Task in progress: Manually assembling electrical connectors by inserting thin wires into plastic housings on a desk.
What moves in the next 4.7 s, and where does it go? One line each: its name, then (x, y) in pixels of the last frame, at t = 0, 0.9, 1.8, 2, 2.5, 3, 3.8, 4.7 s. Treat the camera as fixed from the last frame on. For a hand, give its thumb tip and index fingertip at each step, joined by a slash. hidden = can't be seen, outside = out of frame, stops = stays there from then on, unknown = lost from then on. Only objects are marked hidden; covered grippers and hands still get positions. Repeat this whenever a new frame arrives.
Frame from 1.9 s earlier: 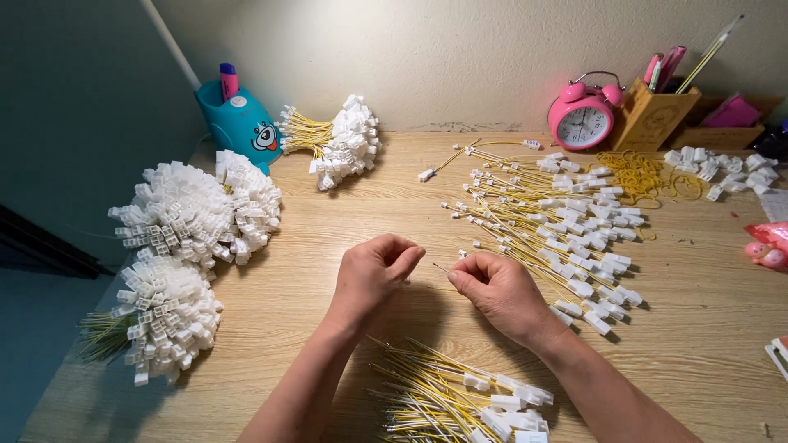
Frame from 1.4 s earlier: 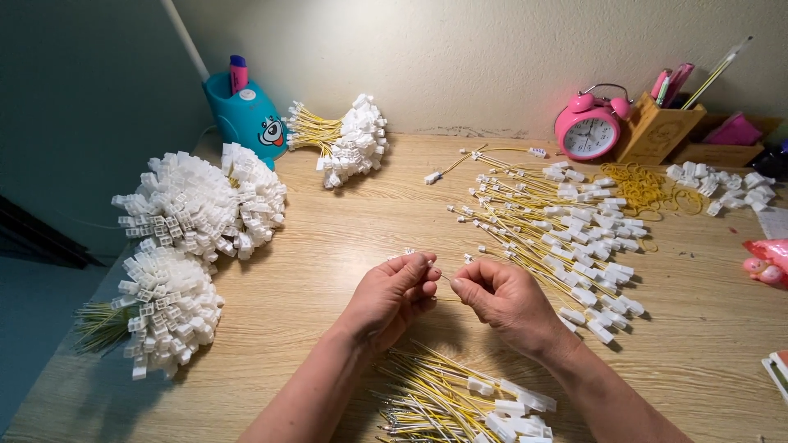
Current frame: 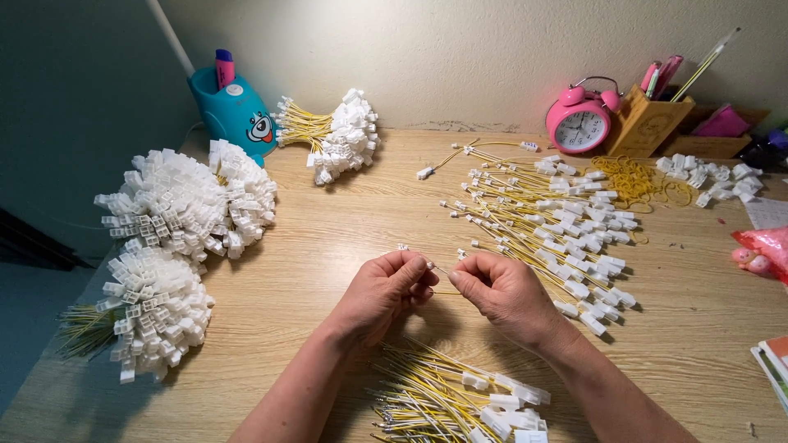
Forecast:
yellow wire lead with white plug: (449, 274) (452, 282) (455, 281) (454, 276) (478, 272) (478, 278) (485, 280) (499, 273)
tiny white connector housing: (430, 263) (435, 276) (441, 272) (440, 270) (434, 265) (436, 263) (438, 268) (462, 254)
left hand: (424, 257)/(428, 268) (430, 268)/(431, 278) (436, 270)/(441, 272) (434, 269)/(438, 274) (428, 260)/(433, 268) (430, 259)/(435, 268) (432, 263)/(437, 274) (420, 257)/(423, 247)
right hand: (454, 276)/(451, 279) (457, 285)/(457, 290) (460, 283)/(460, 289) (456, 275)/(456, 271) (453, 270)/(455, 274) (456, 270)/(460, 282) (458, 270)/(464, 280) (479, 260)/(485, 255)

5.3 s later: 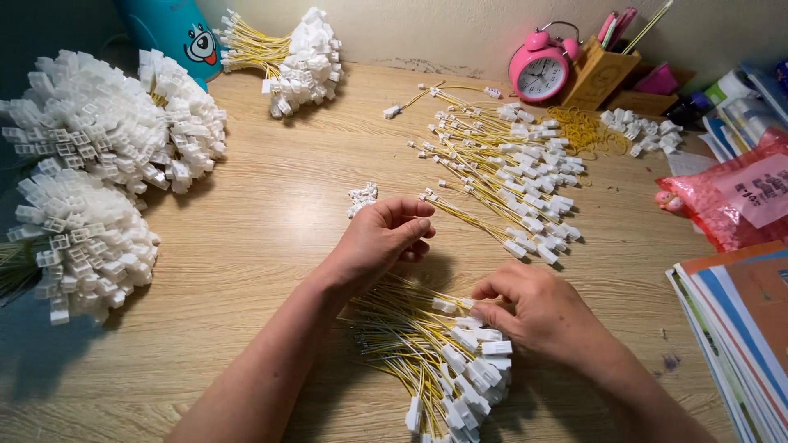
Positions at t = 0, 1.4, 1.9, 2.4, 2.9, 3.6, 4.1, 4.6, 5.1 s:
yellow wire lead with white plug: (437, 294) (431, 206) (440, 222) (419, 203) (412, 206) (412, 216) (412, 219) (414, 216) (417, 210)
left hand: (427, 223)/(432, 215) (417, 186)/(421, 196) (396, 179)/(398, 188) (414, 192)/(414, 196) (408, 189)/(405, 187) (374, 186)/(376, 185) (376, 195)/(370, 201) (386, 186)/(385, 184) (391, 190)/(397, 197)
right hand: (473, 310)/(478, 303) (452, 222)/(451, 234) (463, 242)/(467, 252) (416, 205)/(409, 211) (414, 202)/(415, 216) (415, 217)/(418, 228) (412, 221)/(415, 227) (415, 215)/(416, 216) (421, 207)/(423, 216)

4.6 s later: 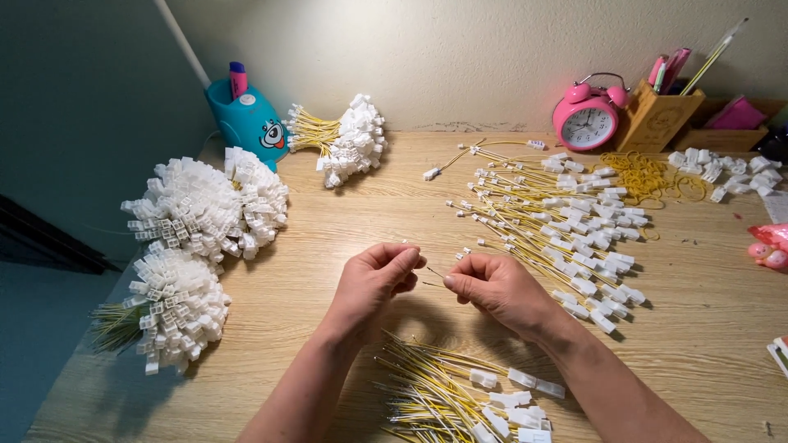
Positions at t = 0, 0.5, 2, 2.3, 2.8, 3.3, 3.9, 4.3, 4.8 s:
tiny white connector housing: (420, 255) (429, 262) (431, 269) (435, 274) (442, 277) (437, 269) (433, 270) (437, 262) (438, 263)
left hand: (416, 252)/(416, 249) (421, 256)/(428, 261) (423, 262)/(430, 266) (429, 266)/(433, 270) (439, 272)/(441, 276) (431, 262)/(438, 269) (427, 259)/(431, 265) (429, 257)/(436, 266) (429, 257)/(438, 267)
right hand: (445, 279)/(447, 280) (449, 272)/(452, 281) (456, 276)/(457, 284) (456, 281)/(459, 288) (456, 284)/(458, 291) (450, 281)/(447, 279) (446, 282)/(452, 285) (456, 267)/(460, 273) (457, 268)/(463, 273)

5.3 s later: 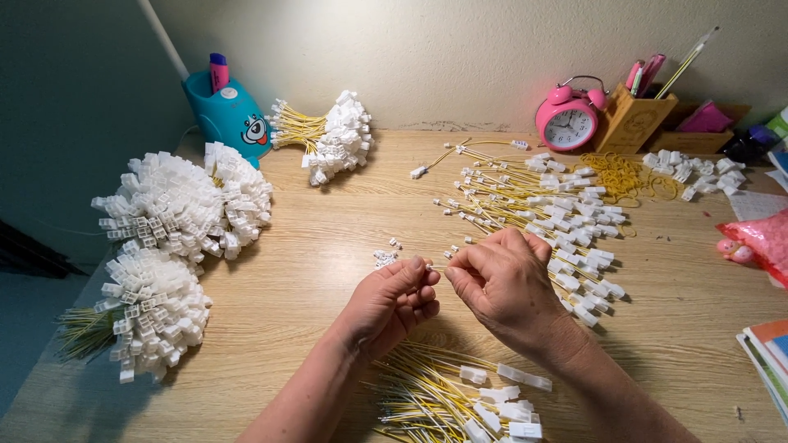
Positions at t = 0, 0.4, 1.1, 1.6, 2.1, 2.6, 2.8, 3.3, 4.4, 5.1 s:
yellow wire lead with white plug: (448, 269) (449, 270) (443, 267) (442, 265) (489, 283) (475, 295) (475, 295) (475, 295) (475, 295) hidden
yellow wire lead with white plug: (463, 358) (463, 358) (463, 358) (463, 358) (463, 358) (478, 355) (490, 325) (486, 303) (483, 296) (432, 281)
tiny white connector housing: (430, 263) (430, 265) (429, 262) (432, 262) (451, 258) (451, 258) hidden hidden hidden hidden
left hand: (421, 258)/(429, 269) (422, 261)/(431, 268) (422, 258)/(429, 266) (425, 259)/(432, 261) (439, 271)/(441, 261) (434, 274)/(439, 264) (446, 282)/(453, 276) (443, 298)/(442, 308) (410, 280)/(405, 295) (424, 281)/(425, 278)
right hand: (448, 269)/(454, 275) (446, 271)/(455, 278) (443, 270)/(453, 276) (443, 266)/(448, 270) (514, 274)/(511, 269) (512, 366)/(517, 364) (524, 338)/(533, 333) (516, 314)/(522, 310) (528, 314)/(536, 312) (433, 281)/(435, 290)

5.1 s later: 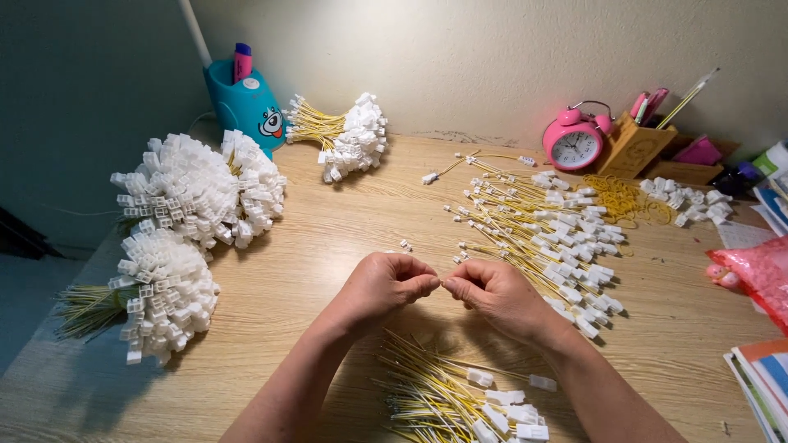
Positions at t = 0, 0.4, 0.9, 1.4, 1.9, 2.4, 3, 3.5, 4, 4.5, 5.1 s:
yellow wire lead with white plug: (445, 283) (451, 272) (448, 284) (450, 283) (452, 277) (454, 277) (458, 277) (461, 277) (461, 281) (461, 273) (458, 270)
tiny white connector housing: hidden hidden hidden hidden hidden (432, 258) (437, 264) (439, 267) (442, 269) (447, 265) (443, 260)
left hand: (437, 282)/(437, 279) (431, 277)/(431, 274) (384, 254)/(388, 246) (407, 252)/(411, 244) (424, 241)/(422, 243) (429, 248)/(429, 262) (431, 254)/(435, 269) (435, 257)/(434, 271) (440, 258)/(441, 273) (441, 255)/(445, 264) (438, 254)/(444, 264)
right hand: (446, 283)/(445, 292) (452, 269)/(453, 282) (449, 283)/(447, 281) (450, 281)/(450, 277) (453, 272)/(451, 275) (455, 272)/(453, 279) (459, 274)/(460, 280) (465, 279)/(466, 284) (464, 279)/(464, 283) (467, 273)/(465, 276) (464, 265)/(461, 280)

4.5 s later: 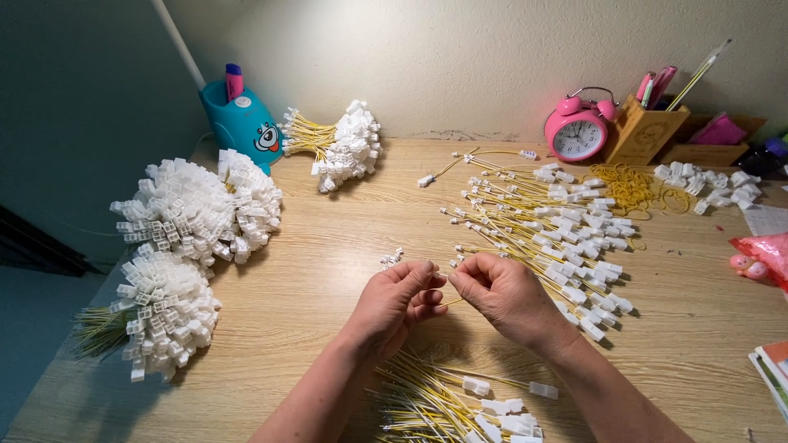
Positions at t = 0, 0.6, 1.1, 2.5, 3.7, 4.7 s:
yellow wire lead with white plug: (451, 281) (448, 277) (450, 274) (461, 276) (495, 283) (495, 283)
yellow wire lead with white plug: (495, 378) (495, 378) (495, 378) (495, 378) (495, 378) (495, 308)
tiny white connector housing: (437, 272) (434, 267) (432, 265) (437, 269) (453, 262) hidden
left hand: (430, 262)/(437, 271) (427, 261)/(435, 270) (425, 258)/(435, 269) (429, 263)/(438, 273) (439, 270)/(441, 263) (460, 306)/(461, 307)
right hand: (456, 279)/(455, 283) (452, 272)/(451, 287) (448, 273)/(446, 279) (456, 274)/(463, 280) (530, 367)/(537, 360) (538, 332)/(544, 321)

